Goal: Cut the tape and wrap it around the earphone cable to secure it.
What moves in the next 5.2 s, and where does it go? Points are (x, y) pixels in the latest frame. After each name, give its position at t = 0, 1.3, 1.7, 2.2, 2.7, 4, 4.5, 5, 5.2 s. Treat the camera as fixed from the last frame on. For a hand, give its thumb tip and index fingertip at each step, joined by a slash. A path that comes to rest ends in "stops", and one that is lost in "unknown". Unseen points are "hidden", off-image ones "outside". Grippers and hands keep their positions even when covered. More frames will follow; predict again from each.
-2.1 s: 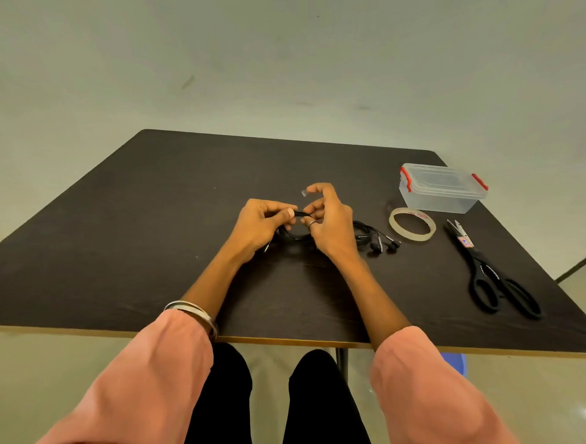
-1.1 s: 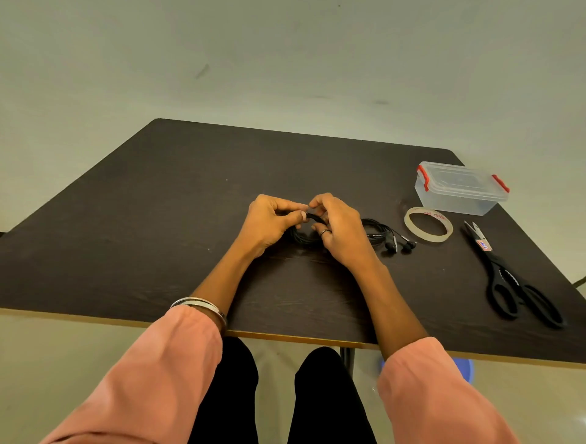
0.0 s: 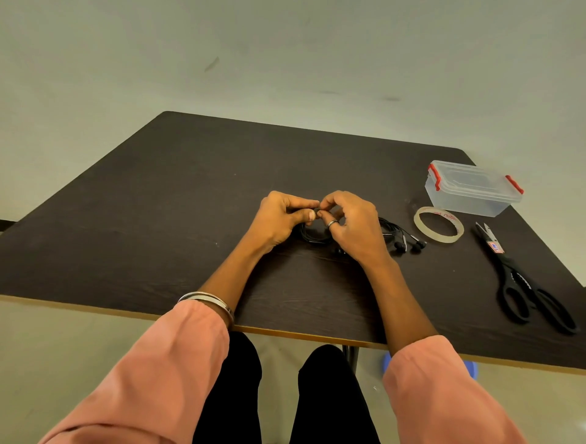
left hand: (311, 216)/(316, 204) (316, 210)/(316, 195) (316, 204)/(318, 193) (316, 205)/(321, 183) (306, 195)/(307, 180) (313, 215)/(311, 200) (316, 218)/(314, 203) (311, 208)/(303, 193) (310, 208)/(301, 195)
right hand: (320, 213)/(321, 209) (330, 204)/(338, 178) (326, 213)/(330, 190) (331, 221)/(328, 205) (338, 192)/(340, 183) (323, 214)/(319, 214) (320, 216)/(328, 196) (330, 197)/(328, 193) (317, 211)/(318, 204)

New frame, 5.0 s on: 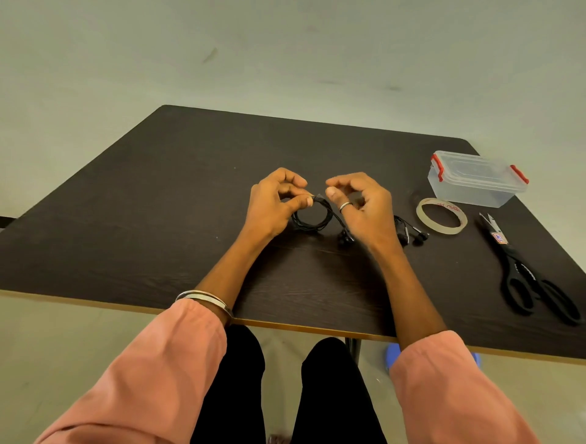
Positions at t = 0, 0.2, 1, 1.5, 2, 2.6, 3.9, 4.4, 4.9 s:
small piece of clear tape: (316, 198) (315, 199) (315, 211) (309, 217) stops
left hand: (311, 200)/(303, 186) (310, 200)/(300, 187) (309, 209)/(312, 206) (296, 196)/(301, 200) (372, 186)/(377, 183) (411, 205)/(419, 187) (415, 204)/(420, 197) (426, 210)/(422, 205) (419, 210)/(420, 211)
right hand: (331, 189)/(328, 185) (317, 204)/(318, 196) (316, 218)/(318, 206) (384, 170)/(370, 185) (432, 224)/(437, 214) (458, 238)/(445, 230) (451, 234)/(442, 228) (452, 228)/(443, 225) (441, 228)/(443, 225)

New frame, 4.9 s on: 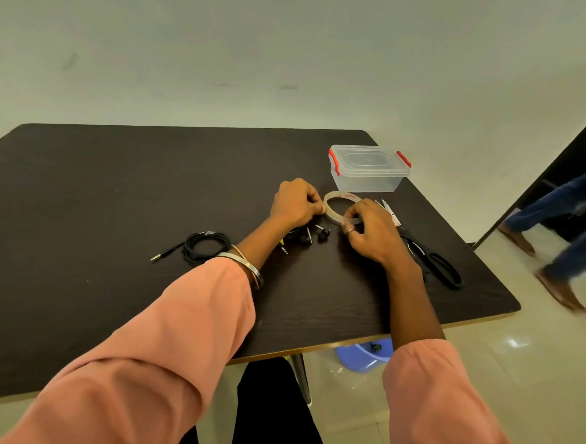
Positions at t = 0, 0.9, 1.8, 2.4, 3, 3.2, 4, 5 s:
roll of clear tape: (343, 208) (330, 199) (331, 208) (333, 209) (332, 205) (335, 206) (339, 209) (343, 212)
left hand: (321, 207)/(322, 208) (322, 194)/(331, 186) (317, 196)/(327, 191) (317, 196)/(328, 193) (312, 191)/(324, 183) (322, 196)/(332, 181) (320, 198)/(328, 187) (335, 198)/(345, 155)
right hand: (342, 221)/(344, 218) (332, 194)/(325, 206) (346, 209)/(320, 200) (348, 210)/(324, 205) (346, 205)/(329, 191) (349, 204)/(334, 198) (349, 189)/(333, 203) (346, 192)/(337, 208)

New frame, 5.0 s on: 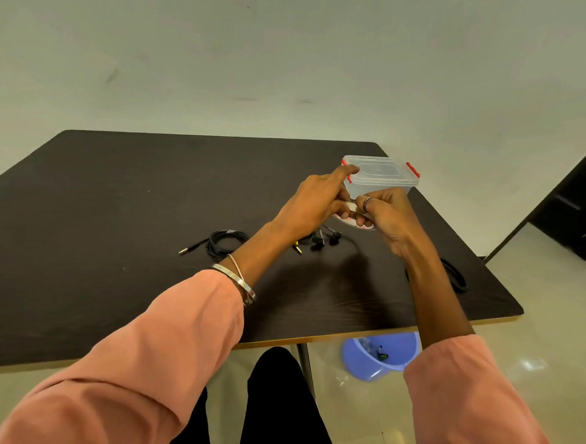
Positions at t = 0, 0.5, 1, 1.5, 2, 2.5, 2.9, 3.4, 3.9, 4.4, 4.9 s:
roll of clear tape: (354, 215) (354, 211) (354, 210) (353, 203) (356, 208) (359, 206) (355, 208) (354, 209) (353, 211) (356, 206) (356, 213)
left hand: (347, 203)/(357, 164) (345, 195)/(353, 160) (343, 194)/(351, 167) (340, 199)/(342, 189) (337, 198)/(339, 200) (338, 196)/(343, 191) (342, 203)/(350, 197) (338, 200)/(348, 199) (346, 200)/(352, 198) (343, 199)/(349, 188) (344, 205)/(352, 198)
right hand: (358, 198)/(349, 211) (363, 202)/(349, 199) (361, 207)/(343, 205) (342, 215)/(338, 202) (344, 221)/(343, 204) (352, 209)/(347, 203) (356, 201)/(350, 212) (364, 206)/(350, 212) (364, 211)/(352, 214) (365, 194)/(353, 204) (363, 211)/(350, 222)

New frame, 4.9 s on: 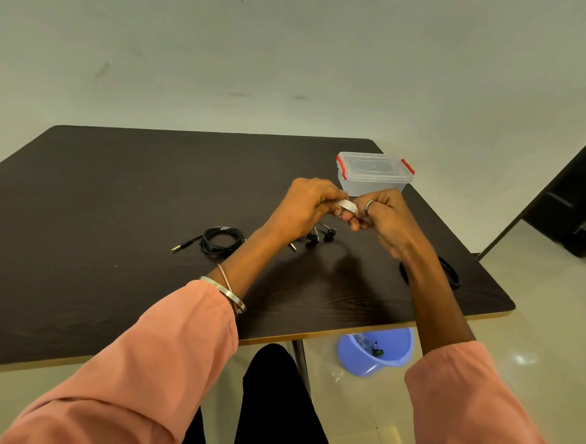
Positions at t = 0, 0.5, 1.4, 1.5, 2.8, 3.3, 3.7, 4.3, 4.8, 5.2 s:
roll of clear tape: (350, 210) (350, 210) (349, 211) (348, 211) (349, 210) (346, 201) (347, 206) (342, 215) (338, 217) (338, 220)
left hand: (338, 201)/(346, 194) (337, 199)/(345, 192) (339, 197)/(347, 191) (340, 197)/(347, 189) (340, 196)/(349, 189) (327, 191)/(333, 174) (332, 190)/(340, 188) (332, 191)/(339, 190) (330, 189)/(337, 187) (324, 196)/(333, 196)
right hand: (358, 207)/(344, 218) (353, 205)/(343, 211) (354, 206)/(342, 211) (360, 210)/(341, 214) (360, 216)/(341, 209) (363, 197)/(353, 201) (364, 205)/(349, 192) (350, 196)/(341, 195) (350, 205)/(336, 195) (352, 213)/(338, 193)

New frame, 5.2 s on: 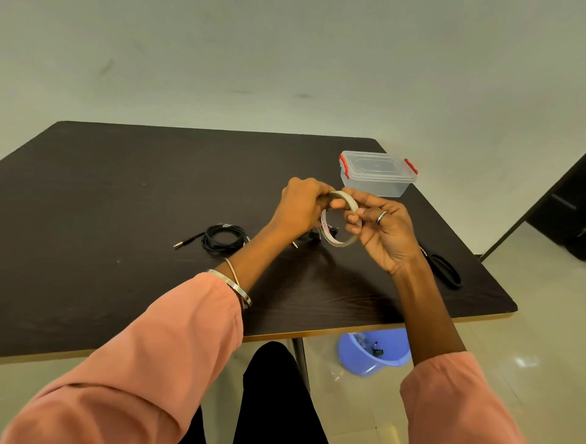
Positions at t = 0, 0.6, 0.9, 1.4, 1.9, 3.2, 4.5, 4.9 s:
roll of clear tape: (341, 219) (339, 221) (339, 218) (337, 216) (330, 213) (329, 209) (330, 207) (335, 214)
left hand: (326, 195)/(335, 195) (327, 196)/(331, 196) (329, 192)/(334, 191) (326, 191)/(334, 189) (321, 192)/(331, 190) (317, 184)/(328, 174) (313, 184)/(322, 177) (323, 193)/(334, 177)
right hand: (355, 212)/(341, 192) (354, 219)/(337, 197) (355, 209)/(338, 194) (352, 223)/(336, 192) (344, 216)/(340, 180) (345, 213)/(322, 202) (349, 212)/(327, 192) (348, 212)/(326, 194)

